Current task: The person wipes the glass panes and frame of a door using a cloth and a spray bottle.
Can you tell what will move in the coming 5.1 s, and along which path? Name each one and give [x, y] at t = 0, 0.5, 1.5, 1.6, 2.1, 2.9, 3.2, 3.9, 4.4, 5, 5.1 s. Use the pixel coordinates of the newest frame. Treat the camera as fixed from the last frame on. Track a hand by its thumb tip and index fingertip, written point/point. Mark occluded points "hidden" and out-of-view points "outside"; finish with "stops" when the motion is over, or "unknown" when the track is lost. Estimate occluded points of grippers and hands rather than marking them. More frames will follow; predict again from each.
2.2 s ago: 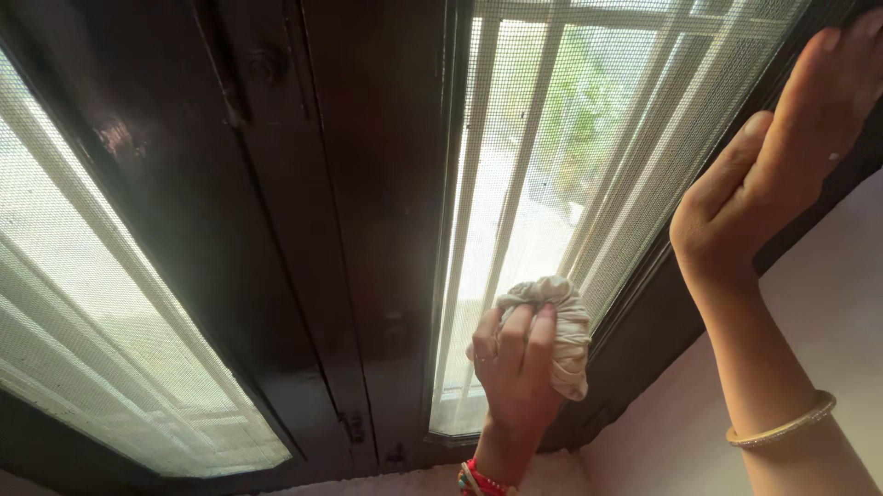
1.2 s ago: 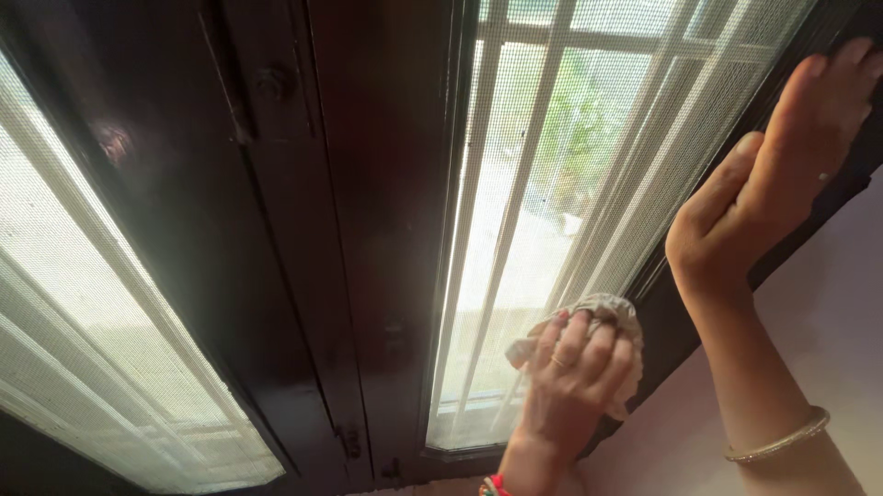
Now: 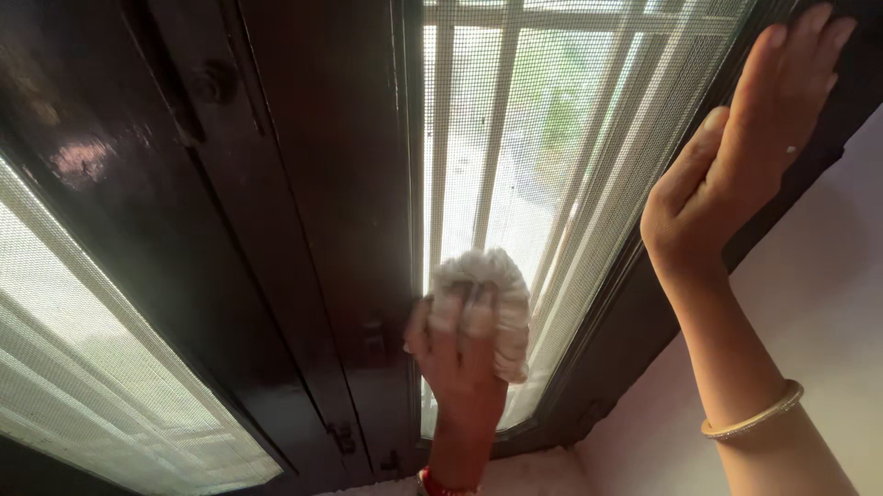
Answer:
crumpled off-white cloth: [481, 306] [539, 365] [495, 358] [494, 352] [477, 340] [483, 386] [496, 333] [478, 380] [465, 389] [482, 339] [471, 319]
left hand: [507, 313]/[488, 296] [563, 370]/[562, 352] [505, 362]/[507, 349] [511, 355]/[508, 340] [491, 343]/[490, 329] [508, 392]/[495, 368] [513, 346]/[500, 319] [493, 386]/[490, 362] [479, 393]/[474, 373] [499, 348]/[482, 327] [492, 339]/[478, 312]
right hand: [727, 116]/[775, 35] [727, 110]/[777, 28] [706, 130]/[744, 61] [693, 145]/[730, 82] [679, 150]/[712, 82] [688, 148]/[721, 80] [690, 148]/[727, 79] [678, 150]/[711, 88] [679, 147]/[705, 86] [660, 171]/[685, 114] [652, 193]/[674, 135]

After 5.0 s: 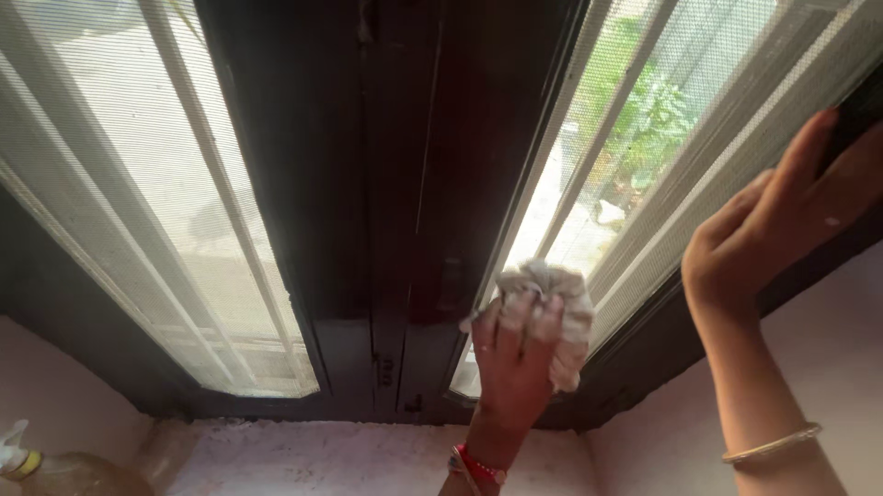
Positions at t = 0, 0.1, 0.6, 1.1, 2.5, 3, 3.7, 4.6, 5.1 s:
crumpled off-white cloth: [546, 314] [537, 294] [533, 367] [572, 270] [618, 327] [625, 314] [706, 208] [790, 218] [673, 340]
left hand: [560, 327]/[551, 302] [552, 317]/[548, 288] [548, 373]/[547, 347] [586, 282]/[582, 259] [632, 341]/[635, 309] [640, 327]/[650, 297] [731, 224]/[744, 179] [805, 236]/[839, 187] [685, 352]/[703, 317]
right hand: [779, 179]/[826, 124] [761, 201]/[806, 144] [749, 218]/[790, 163] [751, 221]/[794, 167] [745, 226]/[786, 172] [742, 226]/[779, 176] [755, 250]/[852, 204] [732, 262]/[835, 221] [775, 262]/[827, 231]

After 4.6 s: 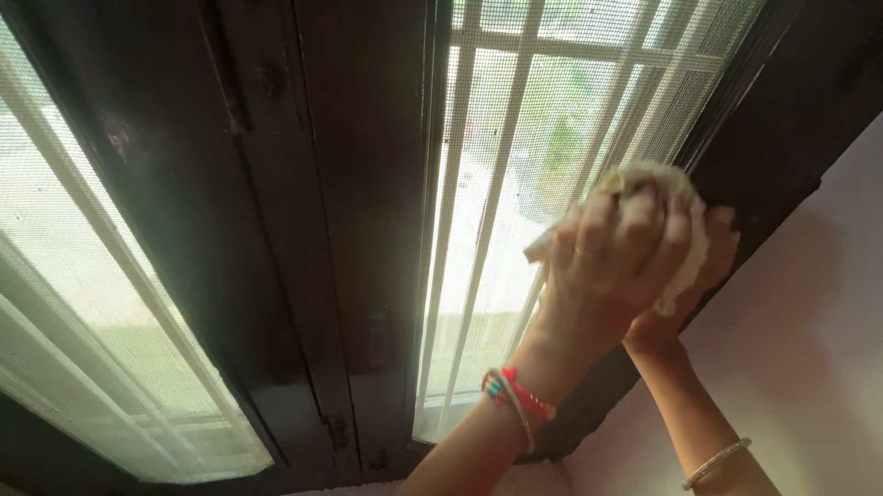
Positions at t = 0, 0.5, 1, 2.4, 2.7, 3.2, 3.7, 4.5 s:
crumpled off-white cloth: [644, 227] [583, 350] [680, 210] [695, 124] [747, 134] [723, 213] [733, 127] [780, 136]
left hand: [661, 241]/[672, 197] [597, 359]/[604, 324] [689, 215]/[714, 176] [686, 163]/[710, 81] [739, 173]/[767, 103] [704, 238]/[729, 181] [716, 203]/[742, 95] [793, 220]/[807, 170]
right hand: [618, 270]/[689, 222] [654, 264]/[687, 231] [606, 251]/[684, 220] [756, 222]/[757, 180] [795, 171]/[810, 140] [784, 249]/[802, 215] [802, 137]/[776, 71] [803, 191]/[820, 167]

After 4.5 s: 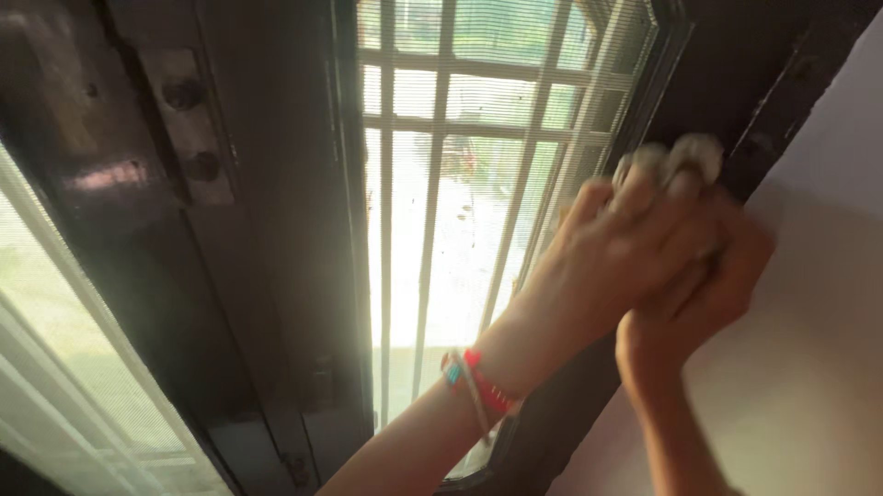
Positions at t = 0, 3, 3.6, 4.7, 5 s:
crumpled off-white cloth: [669, 179] hidden outside [313, 258] [320, 333]
left hand: [687, 253]/[695, 210] outside outside [332, 257]/[322, 232] [334, 324]/[334, 314]
right hand: [683, 230]/[700, 208] outside outside [444, 245]/[437, 198] [439, 241]/[434, 192]

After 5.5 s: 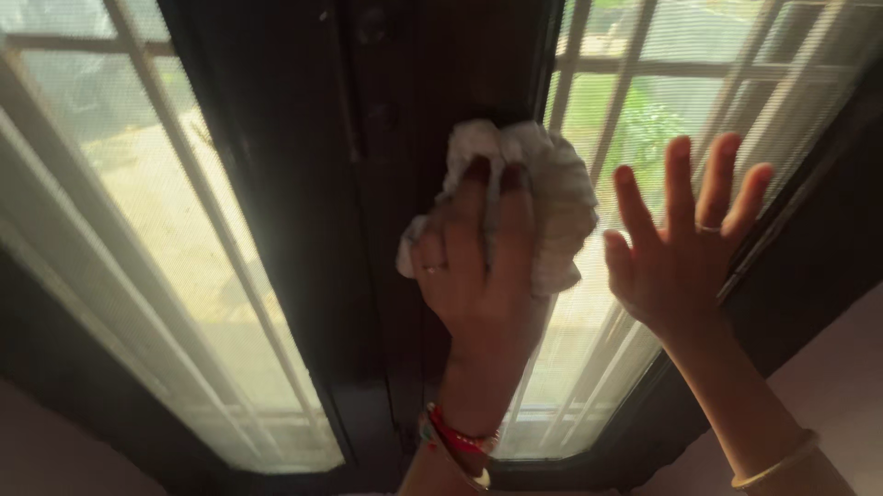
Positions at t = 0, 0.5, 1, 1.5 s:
crumpled off-white cloth: [516, 203] [509, 341] [517, 212] [499, 315]
left hand: [529, 197]/[517, 165] [528, 330]/[518, 316] [542, 222]/[509, 190] [509, 319]/[501, 294]
right hand: [610, 230]/[617, 164] [606, 239]/[635, 173] [604, 232]/[641, 158] [604, 223]/[635, 155]

